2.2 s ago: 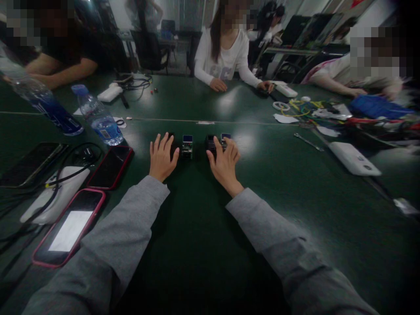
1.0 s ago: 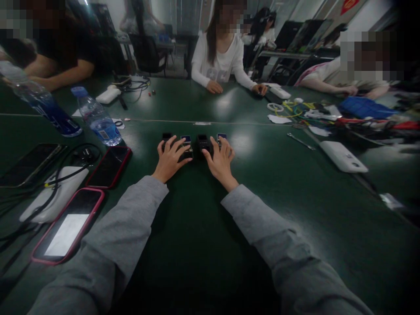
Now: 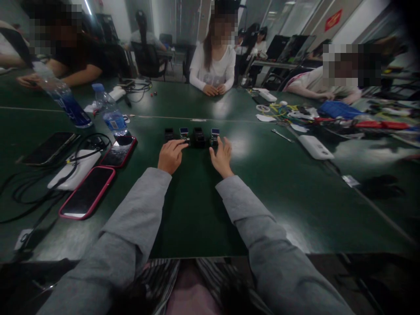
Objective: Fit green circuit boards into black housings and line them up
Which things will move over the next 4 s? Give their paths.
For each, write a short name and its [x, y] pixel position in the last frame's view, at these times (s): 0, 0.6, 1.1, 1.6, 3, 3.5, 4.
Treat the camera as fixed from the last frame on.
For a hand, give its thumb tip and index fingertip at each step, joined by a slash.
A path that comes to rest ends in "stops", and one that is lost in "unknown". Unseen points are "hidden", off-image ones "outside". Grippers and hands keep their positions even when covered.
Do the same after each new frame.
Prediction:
green circuit board with screen: [215, 138] [217, 149] [300, 181] [344, 196] hidden hidden hidden
left hand: [180, 150]/[188, 145] [198, 169]/[199, 159] stops
right hand: [212, 149]/[218, 138] [213, 151]/[219, 142] [296, 184]/[303, 169] [294, 172]/[304, 152] unknown

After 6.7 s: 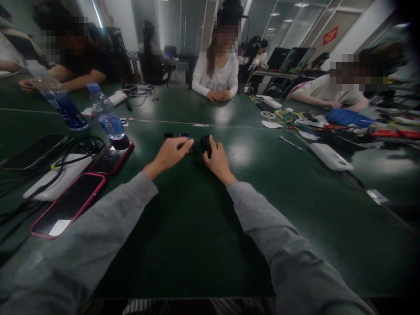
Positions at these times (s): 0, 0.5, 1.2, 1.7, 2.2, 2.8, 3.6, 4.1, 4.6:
green circuit board with screen: [186, 140] [186, 140] [186, 140] [186, 140] [189, 146] [191, 150] [197, 161] [243, 172] [348, 196]
left hand: [196, 148]/[191, 156] [200, 169]/[192, 176] [201, 169]/[194, 175] [221, 220]/[214, 216] [226, 227]/[220, 224] [227, 227]/[219, 224] [208, 190]/[202, 191] [192, 174]/[183, 181] [192, 174]/[184, 181]
right hand: [206, 152]/[211, 137] [202, 153]/[208, 138] [204, 152]/[209, 140] [194, 155]/[188, 149] [187, 159]/[186, 149] [189, 160]/[190, 146] [196, 169]/[196, 157] unknown

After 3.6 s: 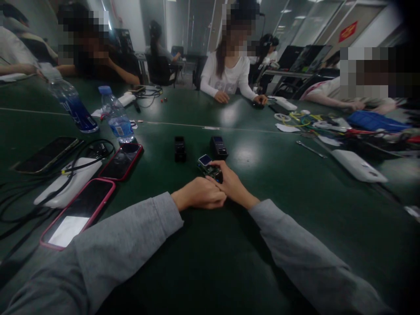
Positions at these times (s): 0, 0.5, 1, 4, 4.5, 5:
green circuit board with screen: [210, 168] [270, 185] [412, 227] hidden hidden hidden
assembled black device with screen: hidden hidden hidden hidden [232, 180] [196, 161]
left hand: [224, 202]/[217, 202] [206, 182]/[196, 189] [205, 183]/[197, 189] [213, 186]/[202, 192] [198, 159]/[199, 159] [195, 158]/[189, 147]

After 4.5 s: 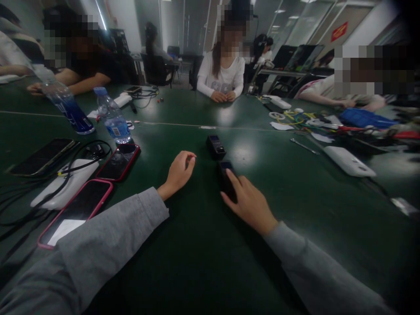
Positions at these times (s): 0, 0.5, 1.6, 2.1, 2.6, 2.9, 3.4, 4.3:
assembled black device with screen: [216, 147] [215, 147] [211, 154] [208, 157] stops
assembled black device with screen: [227, 178] [192, 159] [192, 157] [192, 159] [192, 159] [193, 158] [193, 158] [194, 155]
left hand: [194, 158]/[195, 157] [192, 156]/[185, 146] [191, 155]/[193, 148] [191, 156]/[193, 148] [189, 153]/[191, 146] [191, 156]/[191, 146] [193, 159]/[192, 146] [201, 172]/[211, 165]
right hand: [223, 192]/[228, 169] [213, 158]/[214, 145] [218, 156]/[216, 145] [215, 156]/[212, 144] [212, 159]/[208, 149] [212, 159]/[209, 149] [211, 159]/[205, 149] [218, 152]/[209, 146]

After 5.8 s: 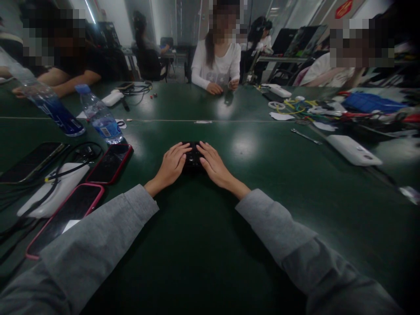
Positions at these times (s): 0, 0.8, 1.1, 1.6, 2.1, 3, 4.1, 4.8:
assembled black device with screen: [198, 155] [201, 155] [200, 155] [200, 155] [200, 154] [204, 150] [207, 149] [207, 148]
left hand: [186, 155]/[192, 149] [179, 150]/[178, 144] [184, 154]/[181, 146] [185, 154]/[180, 147] [184, 152]/[180, 143] [192, 163]/[187, 143] stops
right hand: [201, 159]/[194, 146] [207, 153]/[209, 138] [202, 157]/[199, 144] [202, 158]/[200, 144] [203, 156]/[199, 145] [200, 160]/[197, 147] [203, 159]/[202, 144] [203, 158]/[204, 141]

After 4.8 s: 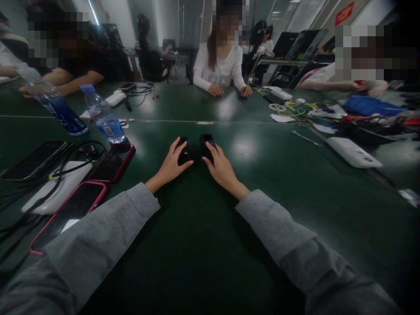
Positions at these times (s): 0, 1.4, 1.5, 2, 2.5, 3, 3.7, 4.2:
assembled black device with screen: [208, 148] [209, 150] [212, 150] [213, 152] [213, 155] [211, 150] [217, 148] [209, 154]
left hand: [194, 163]/[188, 142] [181, 159]/[175, 139] [179, 160]/[176, 140] [170, 159]/[174, 146] [169, 159]/[174, 146] [171, 159]/[175, 145] [178, 159]/[174, 144] [193, 174]/[189, 150]
right hand: [204, 158]/[206, 141] [209, 158]/[209, 146] [210, 155]/[211, 147] [218, 160]/[215, 146] [220, 162]/[215, 148] [217, 158]/[215, 145] [218, 155]/[223, 144] [204, 164]/[209, 147]

